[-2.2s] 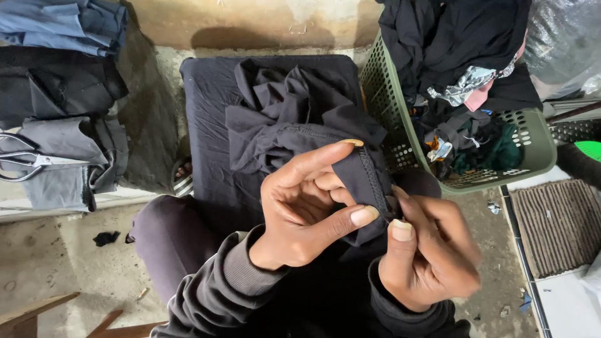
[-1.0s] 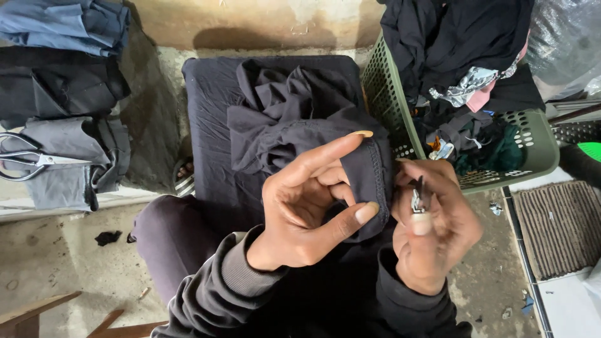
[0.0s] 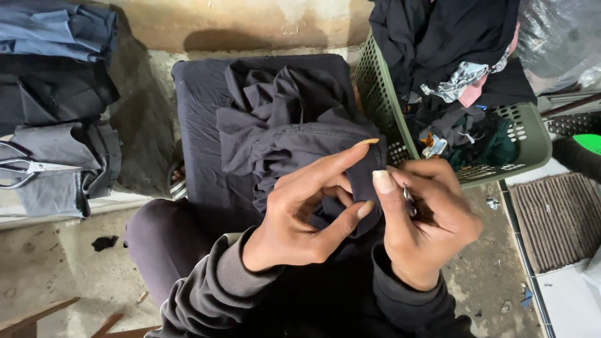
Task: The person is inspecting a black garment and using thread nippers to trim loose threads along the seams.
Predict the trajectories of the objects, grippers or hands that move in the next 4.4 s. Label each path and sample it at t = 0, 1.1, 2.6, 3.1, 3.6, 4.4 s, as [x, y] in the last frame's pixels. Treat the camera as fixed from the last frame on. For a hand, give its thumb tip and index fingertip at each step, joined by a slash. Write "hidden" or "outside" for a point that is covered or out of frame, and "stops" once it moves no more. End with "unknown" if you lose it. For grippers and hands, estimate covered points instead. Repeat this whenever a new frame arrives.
black garment: [300, 136] [291, 142] [290, 134] [287, 133] [291, 137] [290, 141]
small metal thread nippers: [409, 202] [419, 210] [398, 209] [421, 201] [414, 207] [416, 207]
left hand: [368, 204]/[359, 146] [364, 213]/[332, 120] [342, 208]/[294, 147] [342, 214]/[300, 145] [351, 218]/[314, 153] [353, 218]/[302, 160]
right hand: [384, 172]/[389, 174] [387, 191]/[390, 208] [357, 184]/[358, 184] [387, 188]/[383, 180] [372, 184]/[380, 178] [411, 214]/[397, 182]

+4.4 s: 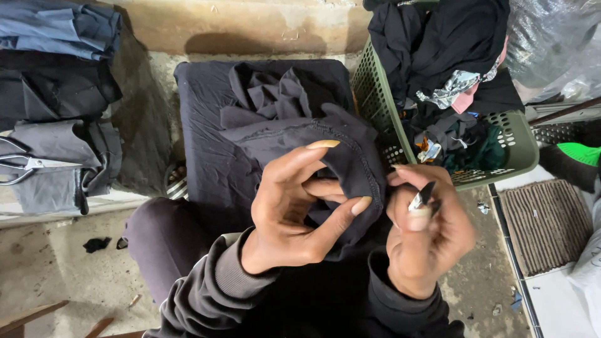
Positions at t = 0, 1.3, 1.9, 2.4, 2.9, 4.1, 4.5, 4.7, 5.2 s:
small metal thread nippers: [422, 198] [392, 213] [391, 211] [387, 211] [387, 211] [388, 208] [390, 209] [390, 208] [401, 204]
left hand: [362, 208]/[317, 150] [365, 207]/[330, 173] [366, 208]/[328, 176] [366, 205]/[326, 187] [366, 206]/[325, 187] [368, 207]/[326, 189] [369, 207]/[326, 181] [369, 207]/[326, 180] [375, 206]/[327, 172]
right hand: [417, 204]/[402, 175] [396, 215]/[392, 192] [398, 210]/[391, 194] [394, 210]/[388, 192] [394, 211]/[388, 190] [395, 210]/[385, 193] [398, 211]/[391, 190] [396, 210]/[389, 188] [401, 215]/[400, 191]

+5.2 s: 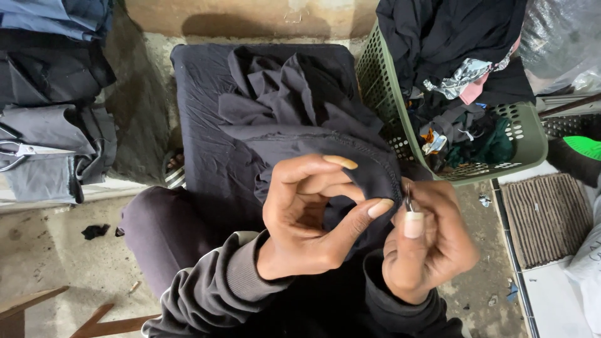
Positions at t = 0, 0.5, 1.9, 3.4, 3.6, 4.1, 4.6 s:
black garment: [308, 133] [317, 127] [316, 136] [304, 145] [305, 144] [298, 132] [292, 139]
small metal thread nippers: [410, 203] [411, 213] [407, 192] [433, 167] [429, 164] [385, 199] [352, 227]
left hand: [384, 205]/[333, 168] [367, 191]/[319, 97] [356, 165]/[337, 112] [224, 138]/[224, 140] [207, 135]/[209, 148] [310, 173]/[330, 173] [302, 197]/[285, 171]
right hand: [411, 215]/[409, 189] [389, 198]/[391, 202] [383, 178]/[389, 185] [416, 174]/[414, 174] [414, 165]/[410, 170] [367, 201]/[368, 209] [332, 224]/[339, 230]

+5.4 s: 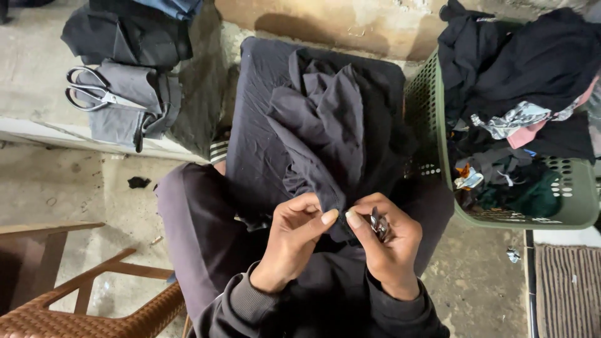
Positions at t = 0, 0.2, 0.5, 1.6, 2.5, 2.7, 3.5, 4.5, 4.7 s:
black garment: [336, 141] [330, 133] [316, 127] [321, 95] [336, 66] [333, 70] [335, 79] [326, 82] [326, 86]
small metal thread nippers: [377, 223] [391, 211] [398, 194] [466, 157] [447, 161] [443, 157] [474, 162] [448, 174] [439, 167]
left hand: [335, 213]/[330, 220] [343, 202]/[323, 223] [344, 187]/[332, 202] [382, 147]/[360, 157] [404, 146]/[381, 153] [403, 149]/[375, 158] [388, 136]/[382, 119] [378, 153]/[354, 158] [371, 158]/[365, 154]
right hand: [351, 213]/[353, 218] [362, 200]/[361, 209] [367, 181]/[369, 196] [443, 145]/[432, 141] [472, 158]/[447, 125] [468, 144]/[444, 122] [433, 142]/[432, 159] [400, 168]/[414, 151] [388, 161]/[412, 152]

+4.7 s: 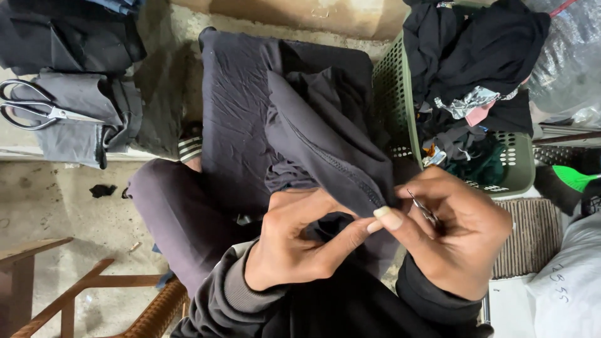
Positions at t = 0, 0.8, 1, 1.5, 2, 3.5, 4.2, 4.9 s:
small metal thread nippers: [425, 212] [427, 210] [426, 209] [429, 209] [428, 204] [414, 202] [443, 221] [438, 202]
left hand: [376, 221]/[370, 215] [380, 228]/[375, 221] [382, 230]/[376, 224] [380, 233]/[379, 227] [381, 224]/[370, 222] [391, 225]/[374, 207] [299, 130]/[291, 116] [382, 202]/[356, 192]
right hand: [384, 207]/[402, 196] [385, 196]/[403, 189] [390, 196]/[403, 190] [392, 198]/[405, 194] [407, 200]/[407, 181] [386, 185]/[393, 187] [416, 210]/[423, 213] [425, 206]/[421, 204]

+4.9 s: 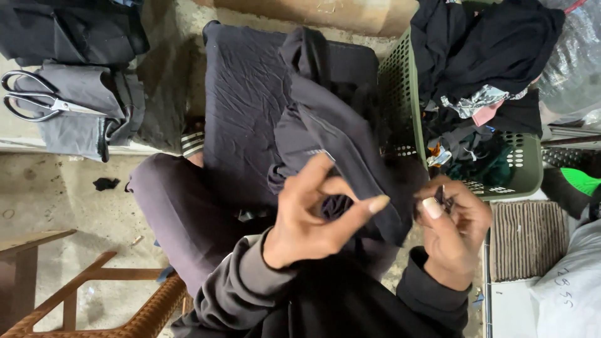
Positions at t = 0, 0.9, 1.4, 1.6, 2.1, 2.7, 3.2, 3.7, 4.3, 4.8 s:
black garment: [336, 139] [336, 135] [338, 145] [337, 150] [335, 152] [339, 152] stops
small metal thread nippers: [442, 200] [418, 209] [438, 215] [449, 213] [435, 209] [405, 217] [402, 216] stops
left hand: [384, 199]/[357, 187] [360, 160]/[366, 159] [357, 181]/[337, 140] [371, 203]/[344, 160] [376, 216]/[351, 182] [383, 218]/[355, 202] [379, 218]/[352, 193] [380, 222]/[353, 196] [379, 225]/[343, 205] [379, 226]/[345, 200]
right hand: [429, 204]/[424, 202] [388, 194]/[391, 206] [412, 203]/[412, 212] [424, 204]/[423, 212] [419, 205]/[409, 199] [414, 217]/[406, 192] [411, 215]/[403, 201] [408, 216]/[399, 206] stops

